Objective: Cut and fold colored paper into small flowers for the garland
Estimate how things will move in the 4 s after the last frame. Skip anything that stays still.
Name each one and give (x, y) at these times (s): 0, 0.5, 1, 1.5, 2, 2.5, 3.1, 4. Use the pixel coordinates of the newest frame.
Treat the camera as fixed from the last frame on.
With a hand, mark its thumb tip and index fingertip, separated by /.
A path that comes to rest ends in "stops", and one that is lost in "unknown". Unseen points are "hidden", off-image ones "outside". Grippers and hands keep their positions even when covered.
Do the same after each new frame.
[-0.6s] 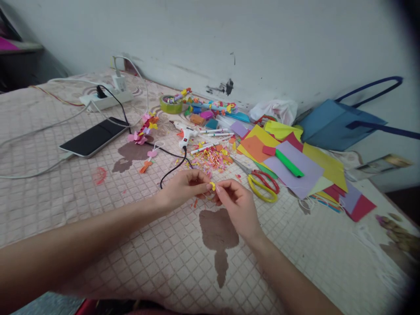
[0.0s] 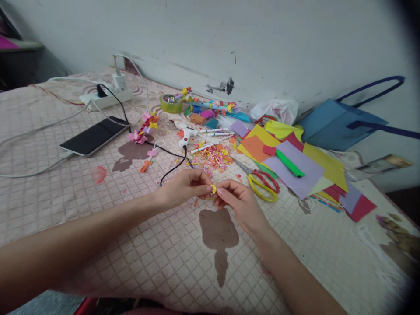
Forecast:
left hand: (214, 190)/(211, 190) (214, 192)/(211, 190) (212, 190)/(210, 186) (214, 187)/(212, 183) (214, 189)/(212, 183) (217, 189)/(211, 192) (215, 183)/(210, 189) (215, 179)/(209, 185)

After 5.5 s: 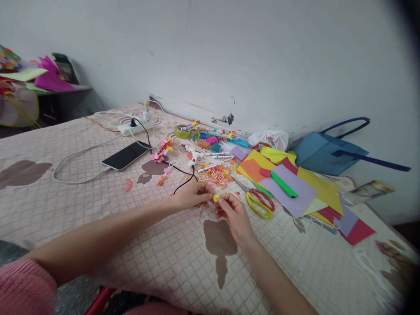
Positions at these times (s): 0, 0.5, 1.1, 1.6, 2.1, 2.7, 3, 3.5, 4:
small yellow paper flower: (216, 199) (214, 196) (162, 175) (162, 175) (164, 168) (160, 165) (160, 165) (161, 166) (168, 174)
left hand: (219, 195)/(214, 198) (216, 195)/(210, 198) (163, 175)/(155, 178) (163, 174)/(158, 177) (165, 166)/(161, 170) (161, 164)/(156, 167) (161, 164)/(158, 168) (162, 165)/(158, 168) (167, 173)/(165, 176)
right hand: (219, 199)/(219, 203) (220, 199)/(218, 203) (222, 198)/(221, 203) (220, 199)/(220, 204) (194, 178)/(195, 182) (174, 163)/(166, 163) (172, 164)/(165, 165) (170, 164)/(168, 167) (175, 166)/(171, 162)

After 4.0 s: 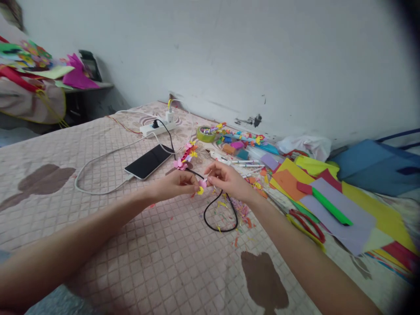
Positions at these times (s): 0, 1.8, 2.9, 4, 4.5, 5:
small yellow paper flower: (201, 191) (260, 217) (259, 222) (258, 218) (257, 219) (256, 227)
pink paper ornament with white string and orange tassel: (203, 185) (266, 214) (263, 216) (266, 214) (267, 216) (273, 221)
left hand: (201, 190)/(197, 193) (265, 219)/(255, 221) (264, 223)/(254, 220) (262, 219)/(252, 218) (263, 221)/(251, 218) (258, 227)/(251, 224)
right hand: (209, 181)/(205, 176) (291, 212)/(287, 212) (287, 213)/(284, 210) (291, 211)/(290, 208) (290, 209)/(291, 207) (289, 212)/(288, 210)

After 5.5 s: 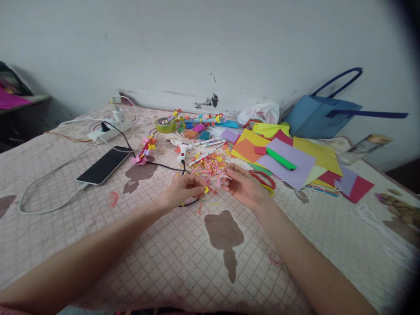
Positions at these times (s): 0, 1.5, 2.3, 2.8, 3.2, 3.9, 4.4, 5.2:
small yellow paper flower: (206, 190) (211, 200) (208, 197) (208, 197) (209, 198) (209, 199) (209, 197) (208, 191)
left hand: (209, 190)/(206, 190) (213, 202)/(211, 194) (212, 199)/(208, 192) (211, 198)/(207, 192) (212, 199)/(207, 193) (212, 200)/(208, 198) (212, 195)/(206, 195) (210, 192)/(210, 191)
right hand: (226, 172)/(227, 170) (226, 172)/(226, 172) (229, 171)/(228, 168) (233, 170)/(231, 166) (232, 169)/(234, 172) (237, 166)/(235, 174) (238, 165)/(237, 175) (227, 169)/(228, 174)

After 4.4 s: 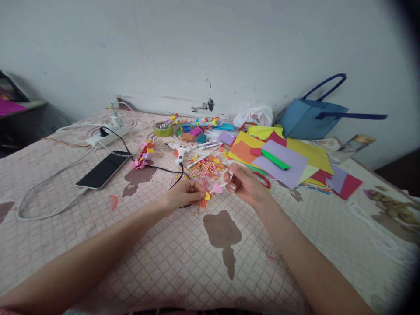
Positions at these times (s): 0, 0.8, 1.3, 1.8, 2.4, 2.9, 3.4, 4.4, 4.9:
small yellow paper flower: (207, 197) (206, 192) (204, 186) (202, 192) (203, 190) (203, 189) (201, 190) stops
pink paper ornament with white string and orange tassel: (217, 189) (214, 189) (206, 187) stops
left hand: (210, 196)/(204, 195) (208, 192)/(208, 191) (206, 187)/(204, 185) (206, 188)/(201, 193) (206, 187)/(202, 192) (202, 185)/(199, 188) (203, 189)/(198, 190) (204, 189)/(200, 185) (203, 187)/(201, 183)
right hand: (233, 166)/(233, 175) (224, 170)/(225, 175) (206, 186)/(208, 191) (204, 189)/(207, 194) (205, 190)/(207, 193) (207, 188)/(208, 192) (206, 191)/(206, 194) (203, 193)/(203, 198) (208, 181)/(204, 194)

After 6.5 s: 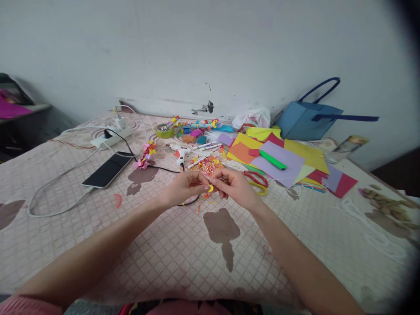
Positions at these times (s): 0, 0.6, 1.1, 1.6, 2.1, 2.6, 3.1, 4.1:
small yellow paper flower: (211, 188) (212, 180) (214, 178) (212, 179) (212, 180) (209, 180) (209, 182) (204, 174)
pink paper ornament with white string and orange tassel: (207, 194) (208, 190) (207, 190) (207, 188) (205, 188) (204, 188) (204, 188) (201, 185)
left hand: (212, 189)/(209, 189) (214, 180)/(209, 182) (216, 179)/(211, 180) (214, 180)/(210, 182) (213, 180)/(209, 183) (211, 180)/(207, 184) (210, 183)/(207, 185) (206, 174)/(202, 176)
right hand: (211, 181)/(212, 185) (217, 179)/(213, 179) (217, 174)/(218, 174) (214, 174)/(217, 177) (214, 173)/(217, 175) (215, 174)/(215, 171) (218, 174)/(217, 172) (216, 170)/(216, 172)

